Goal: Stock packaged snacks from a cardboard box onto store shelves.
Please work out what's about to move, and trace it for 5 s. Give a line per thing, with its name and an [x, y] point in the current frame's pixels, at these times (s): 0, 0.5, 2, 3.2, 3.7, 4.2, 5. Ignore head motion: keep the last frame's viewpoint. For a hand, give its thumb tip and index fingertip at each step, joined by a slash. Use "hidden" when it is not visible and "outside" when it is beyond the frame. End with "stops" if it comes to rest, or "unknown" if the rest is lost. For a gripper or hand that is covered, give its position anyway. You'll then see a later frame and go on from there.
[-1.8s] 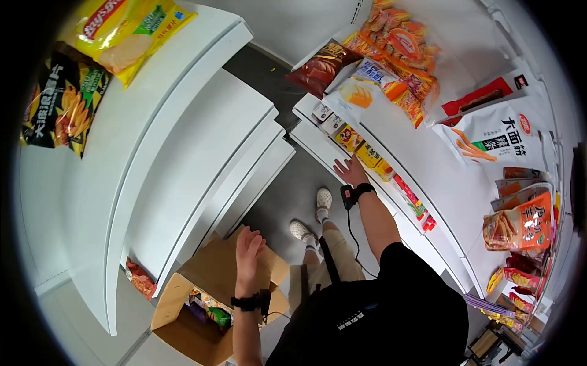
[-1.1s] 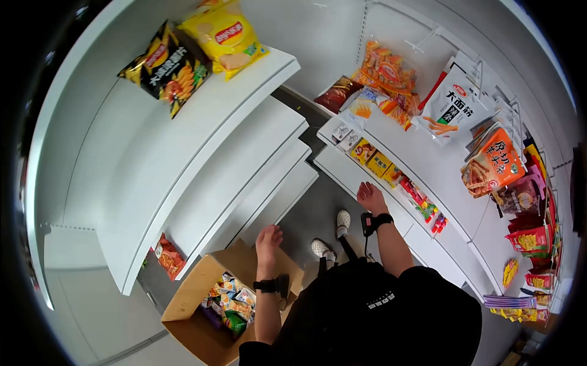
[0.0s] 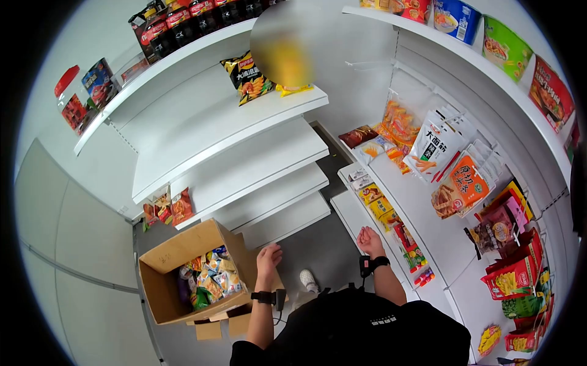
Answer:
yellow Lay's chip bag: hidden hidden [257, 274] [257, 274] [255, 277] [253, 279] [207, 275]
left hand: [272, 247]/[275, 245] [261, 282]/[265, 279] [195, 314]/[198, 312] [245, 273]/[248, 278] [253, 278]/[254, 282] [241, 272]/[241, 275] [181, 275]/[186, 276]
right hand: [368, 228]/[366, 228] [354, 241]/[352, 242] [228, 258]/[228, 259] [213, 232]/[226, 243] [212, 234]/[222, 241] [215, 231]/[224, 241] [213, 243]/[216, 246]

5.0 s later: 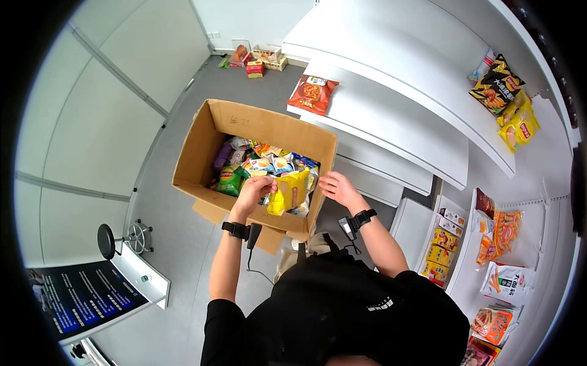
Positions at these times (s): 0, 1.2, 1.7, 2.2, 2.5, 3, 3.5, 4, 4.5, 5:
yellow Lay's chip bag: [289, 191] [397, 192] [464, 199] [492, 176] [497, 111] [473, 54] [461, 48] [465, 50] stops
left hand: [269, 179]/[274, 184] [380, 193]/[379, 182] [469, 224]/[466, 207] [494, 198]/[493, 186] [501, 129]/[496, 119] [477, 63]/[471, 56] [463, 54]/[457, 49] [467, 55]/[460, 48] [471, 55]/[454, 39] [493, 100]/[482, 85]
right hand: [331, 172]/[326, 173] [422, 213]/[415, 202] [478, 224]/[474, 212] [492, 215]/[486, 203] [494, 200]/[487, 190] [487, 183]/[481, 175] [489, 181]/[484, 174] [490, 178]/[484, 172] [485, 177]/[479, 170] [489, 193]/[483, 186]

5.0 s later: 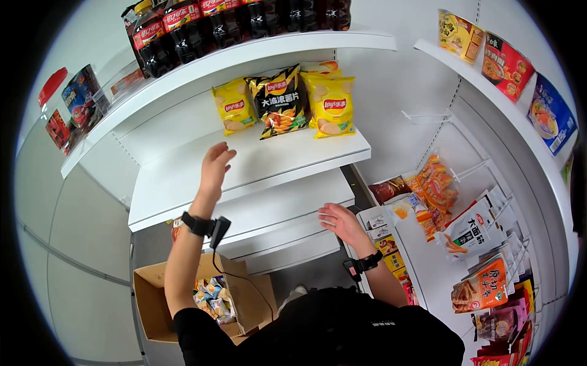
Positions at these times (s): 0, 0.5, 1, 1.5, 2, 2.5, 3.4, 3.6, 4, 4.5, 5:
left hand: [232, 152]/[227, 144] [264, 244]/[260, 236] [257, 296]/[253, 291] [241, 341]/[240, 337] outside outside/[211, 364] [184, 317]/[187, 316] [188, 314]/[193, 314] [192, 316]/[199, 317] [192, 323]/[197, 322] [197, 320]/[199, 319]
right hand: [335, 208]/[326, 206] [340, 227]/[332, 228] [335, 243]/[329, 245] [294, 277]/[290, 278] [259, 320]/[257, 321] [237, 316]/[236, 318] [207, 256]/[215, 256] [201, 256]/[210, 256] [201, 251]/[218, 259] [202, 252]/[209, 260] [202, 250]/[215, 260]

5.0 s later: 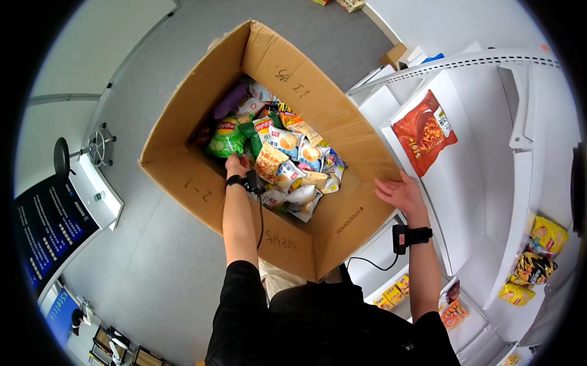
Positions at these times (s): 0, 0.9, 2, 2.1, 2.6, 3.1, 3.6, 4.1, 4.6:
green Lay's chip bag: [227, 139] [272, 161] [368, 282] [372, 293] [389, 301] [411, 305] [429, 320] [449, 320] [487, 320]
left hand: [234, 151]/[238, 153] [268, 173]/[270, 168] [333, 325]/[347, 298] [335, 341]/[349, 311] [336, 350]/[336, 311] [409, 342]/[425, 321] [420, 333]/[444, 318] [442, 332]/[460, 319] [480, 340]/[491, 327]
right hand: [402, 170]/[385, 182] [399, 169]/[386, 174] [393, 295]/[383, 276] [394, 305]/[386, 286] [405, 328]/[410, 305] [415, 324]/[433, 307] [429, 340]/[447, 322] [456, 335]/[464, 326] [466, 340]/[478, 332]

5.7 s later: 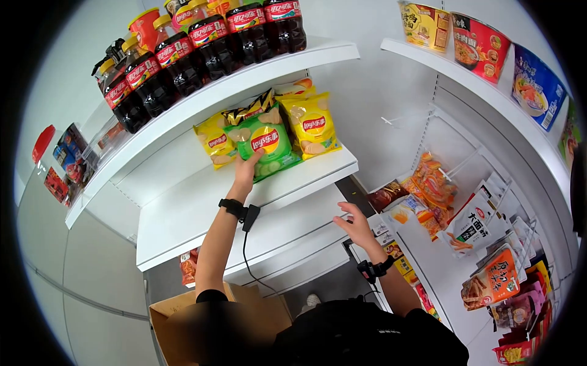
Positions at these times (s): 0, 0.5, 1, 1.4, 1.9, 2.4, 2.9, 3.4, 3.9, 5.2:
left hand: [263, 150]/[259, 143] [263, 160]/[255, 153] [251, 184]/[232, 179] [235, 262]/[223, 256] [236, 326]/[235, 322] outside outside outside [197, 362]/[202, 361] [195, 362]/[202, 360]
right hand: [336, 219]/[340, 205] [333, 220]/[335, 206] [328, 228]/[329, 214] [308, 254]/[306, 240] [276, 286]/[274, 277] [249, 336]/[249, 329] [238, 347]/[239, 343] [218, 331]/[222, 330] [210, 308]/[219, 308] [227, 311]/[234, 305]

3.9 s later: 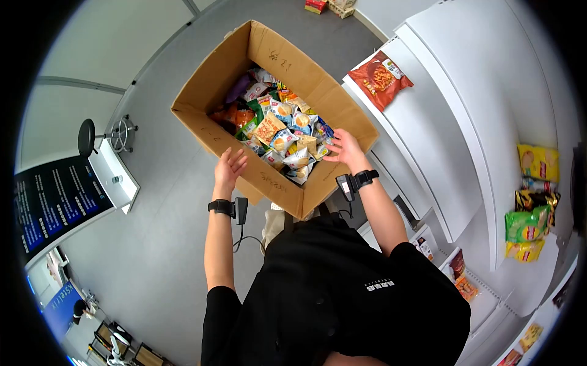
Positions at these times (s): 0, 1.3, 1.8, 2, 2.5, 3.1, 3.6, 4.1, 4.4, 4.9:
blue Oreo box: [326, 129] [318, 120] [314, 122] [306, 121] [305, 115] [309, 165] [328, 200] [358, 255] [358, 290] [353, 314]
left hand: [228, 151]/[232, 148] [226, 146]/[235, 149] [227, 147]/[236, 150] [226, 148]/[235, 150] [226, 151]/[236, 150] [264, 166]/[269, 163] [295, 187]/[303, 186] [338, 224]/[333, 230] [353, 264]/[342, 269] [364, 295]/[351, 297]
right hand: [334, 130]/[333, 134] [312, 123]/[322, 127] [314, 126]/[319, 121] [305, 126]/[312, 119] [302, 121]/[316, 115] [320, 156]/[333, 153] [350, 207]/[370, 193] [370, 278]/[376, 263] [364, 309]/[376, 296] [351, 329]/[360, 320]

